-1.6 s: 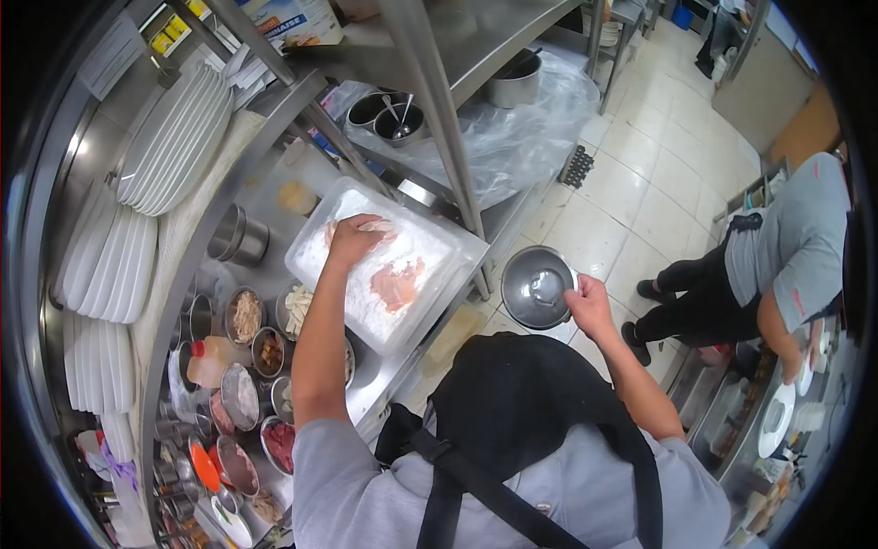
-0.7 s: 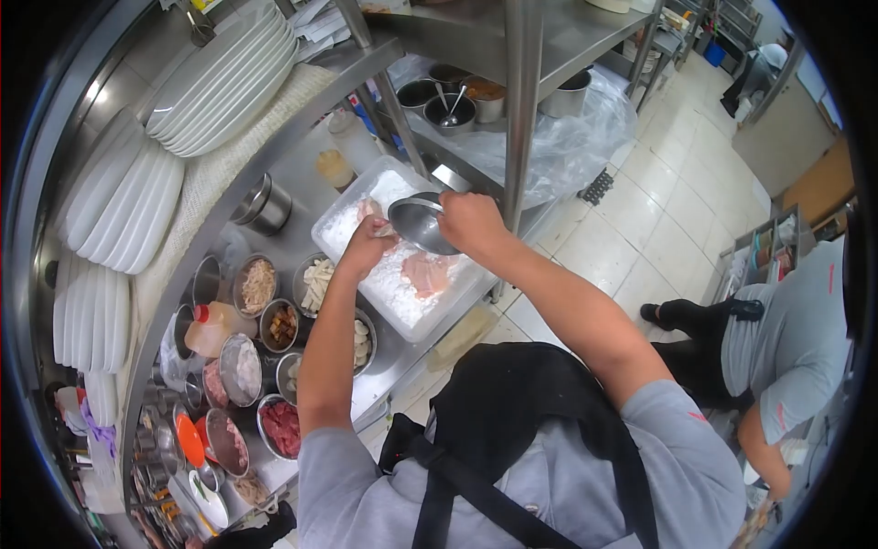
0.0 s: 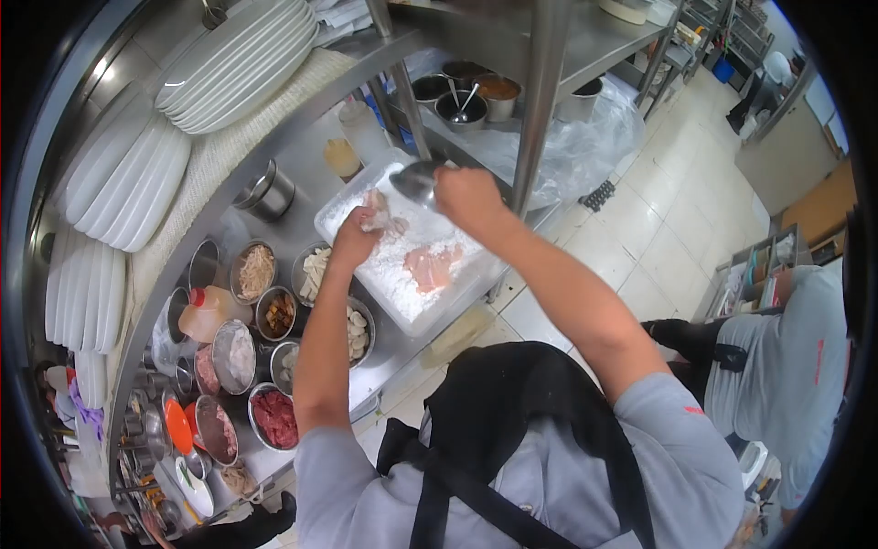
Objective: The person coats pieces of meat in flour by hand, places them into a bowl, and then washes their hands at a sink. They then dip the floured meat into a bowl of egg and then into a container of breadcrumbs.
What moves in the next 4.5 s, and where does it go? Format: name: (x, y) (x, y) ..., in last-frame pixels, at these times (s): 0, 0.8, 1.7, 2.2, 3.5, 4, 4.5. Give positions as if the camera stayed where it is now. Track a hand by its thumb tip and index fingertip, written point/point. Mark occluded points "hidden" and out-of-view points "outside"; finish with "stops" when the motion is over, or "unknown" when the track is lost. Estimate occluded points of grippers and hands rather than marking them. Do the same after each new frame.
small steel bowl: (420, 184) (519, 238) (529, 250) (511, 250) (466, 238) (479, 235) (469, 232)
piece of raw meat: hidden hidden (388, 250) (386, 238) (463, 237) (477, 233) (467, 231)
left hand: (382, 231)/(374, 214) (396, 206)/(376, 189) (386, 250)/(384, 241) (394, 229)/(402, 220) (399, 240)/(411, 225) (393, 255)/(402, 229) (386, 225)/(385, 214)
right hand: (444, 191)/(447, 188) (551, 236)/(554, 240) (561, 251)/(565, 261) (546, 248)/(550, 258) (491, 239)/(489, 243) (508, 238)/(502, 237) (497, 233)/(494, 236)

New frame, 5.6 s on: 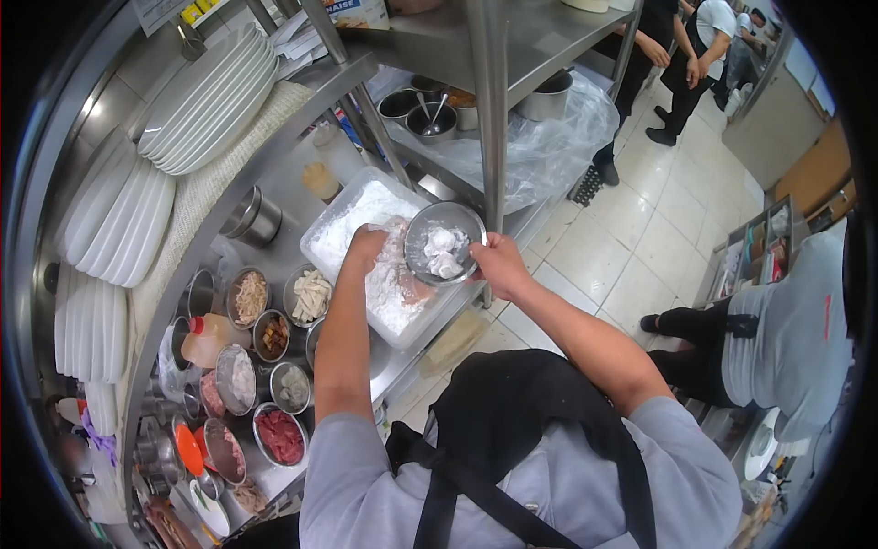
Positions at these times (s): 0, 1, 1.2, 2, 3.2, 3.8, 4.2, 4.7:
small steel bowl: (444, 243) (442, 244) (442, 244) (446, 241) (446, 237) (462, 239) stops
piece of raw meat: (440, 242) (439, 241) (440, 241) (443, 238) (443, 234) (456, 233) stops
piece of raw meat: (444, 264) (444, 263) (443, 263) (447, 262) (448, 259) (461, 260) stops
piece of raw meat: hidden hidden hidden hidden hidden (385, 215) (397, 232) (392, 227)
left hand: (388, 231)/(389, 227) (347, 230)/(351, 228) (341, 229)/(346, 230) (325, 224)/(327, 213) (368, 261)/(371, 247) (394, 222)/(387, 211) (400, 242)/(396, 227) (388, 217)/(397, 212)
right hand: (469, 246)/(465, 247) (467, 246)/(463, 247) (467, 246)/(463, 247) (470, 244)/(467, 250) (473, 241)/(468, 243) (490, 246)/(482, 244) stops

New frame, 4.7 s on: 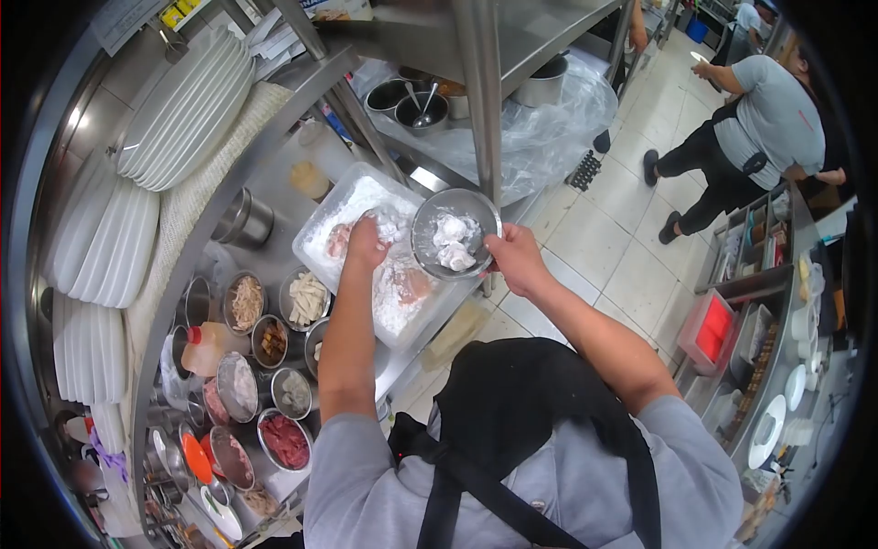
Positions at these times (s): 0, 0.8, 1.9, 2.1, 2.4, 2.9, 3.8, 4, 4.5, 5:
small steel bowl: (456, 235) (456, 234) (430, 242) (434, 244) (435, 244) (436, 243) (433, 242) (425, 242) (416, 238) (417, 237)
piece of raw meat: (451, 229) (452, 229) (429, 239) (432, 240) (433, 238) (434, 237) (430, 239) (423, 238) hidden hidden
piece of raw meat: (456, 257) (455, 256) (431, 262) (435, 265) (436, 264) (438, 264) (433, 263) (425, 263) (416, 260) hidden
piece of raw meat: (386, 224) (393, 209) (407, 238) (410, 240) (411, 239) (411, 237) (407, 239) (402, 239) (396, 235) (395, 232)
piece of raw meat: hidden hidden hidden hidden (379, 206) (386, 216) (372, 215) (360, 225) (421, 225) (417, 234)
left hand: (380, 214)/(390, 209) (390, 220)/(387, 196) (342, 201)/(337, 190) (377, 207)/(367, 187) (385, 215)/(379, 188) (392, 229)/(383, 203) (377, 224)/(376, 204) (358, 213)/(363, 201) (348, 243)/(343, 226) (363, 239)/(356, 228)
right hand: (485, 239)/(476, 237) (484, 239)/(481, 242) (453, 240)/(457, 249) (457, 246)/(462, 256) (459, 243)/(467, 254) (460, 243)/(462, 252) (458, 244)/(456, 249) (449, 241)/(448, 247) (439, 237)/(435, 239) (440, 237)/(436, 241)

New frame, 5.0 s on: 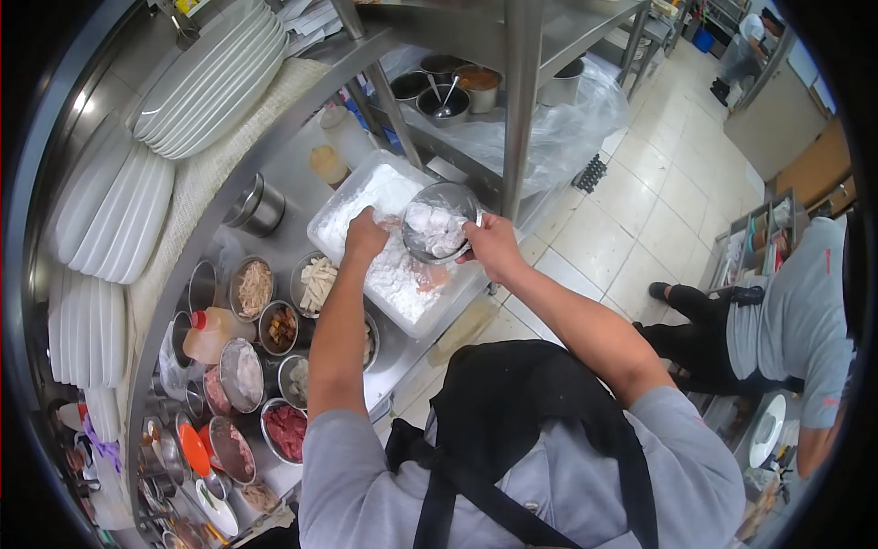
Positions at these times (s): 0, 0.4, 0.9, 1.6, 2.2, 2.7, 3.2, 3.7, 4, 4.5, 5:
small steel bowl: (442, 222) (440, 224) (441, 224) (450, 221) (452, 220) (450, 221) (437, 225) (422, 221) (437, 213) stops
piece of raw meat: (384, 220) (374, 222) hidden hidden hidden (389, 214) (368, 196) (406, 208) (447, 200) (453, 202) (455, 205)
left hand: (382, 226)/(374, 214) (370, 232)/(374, 225) (357, 209)/(347, 197) (400, 207)/(396, 177) (413, 206)/(410, 195) (387, 196)/(393, 192) (368, 192)/(376, 190) (374, 187)/(367, 167) (381, 247)/(383, 227) (384, 261)/(382, 244) (386, 265)/(392, 244)
right hand: (465, 223)/(460, 227) (463, 225)/(459, 230) (465, 225)/(460, 228) (476, 225)/(469, 224) (479, 227)/(471, 226) (477, 226)/(469, 227) (458, 225)/(455, 228) (442, 222)/(440, 225) (458, 214)/(453, 216) (463, 217)/(458, 219) (465, 219)/(461, 220)

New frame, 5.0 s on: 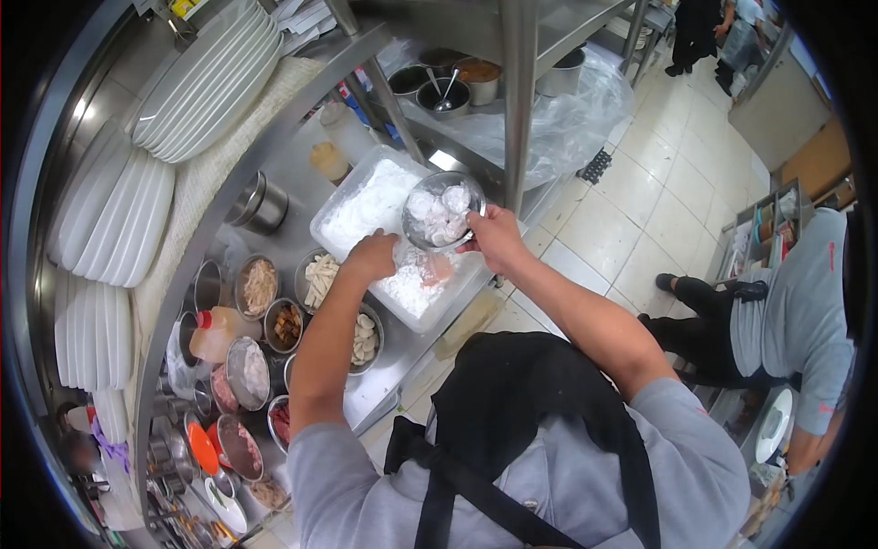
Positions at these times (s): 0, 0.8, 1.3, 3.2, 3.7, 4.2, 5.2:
small steel bowl: (443, 211) (595, 199) (684, 100) hidden hidden hidden hidden
piece of raw meat: (457, 199) (604, 186) hidden hidden hidden hidden hidden
left hand: (389, 261)/(394, 239) (471, 176)/(469, 172) (665, 71)/(656, 77) unknown
right hand: (467, 213)/(463, 214) (622, 204)/(617, 205) (696, 114)/(692, 112) unknown

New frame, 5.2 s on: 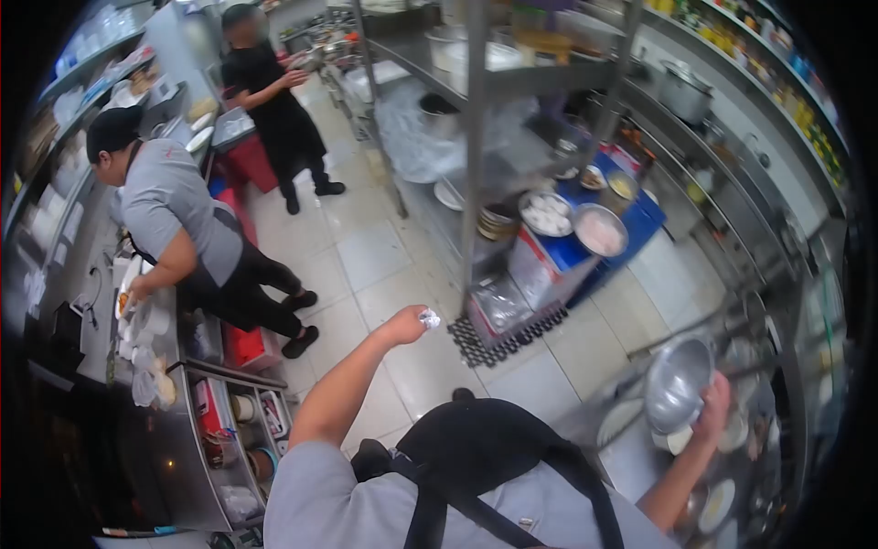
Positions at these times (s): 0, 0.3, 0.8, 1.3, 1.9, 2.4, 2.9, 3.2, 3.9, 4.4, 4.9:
small steel bowl: (679, 386) (427, 211) (400, 172) (366, 131) (360, 125) (358, 126) (358, 125) (359, 125) (358, 122) (355, 125) (366, 119)
left hand: (431, 322)/(431, 319) (343, 239)/(346, 238) (337, 118)/(339, 116) (373, 79)/(379, 69) (373, 45)/(380, 36) (380, 83)/(390, 81) (385, 81)/(395, 79) (386, 77)/(396, 75) (402, 35)/(413, 28) (388, 88)/(398, 84) (382, 52)/(391, 47)
right hand: (705, 394)/(707, 375) (453, 208)/(446, 204) (409, 169)/(406, 168) (372, 123)/(371, 125) (356, 119)/(354, 122) (352, 122)/(349, 124) (351, 120)/(349, 122) (352, 119)/(350, 122) (351, 116)/(350, 120) (348, 118)/(347, 122) (357, 116)/(353, 119)

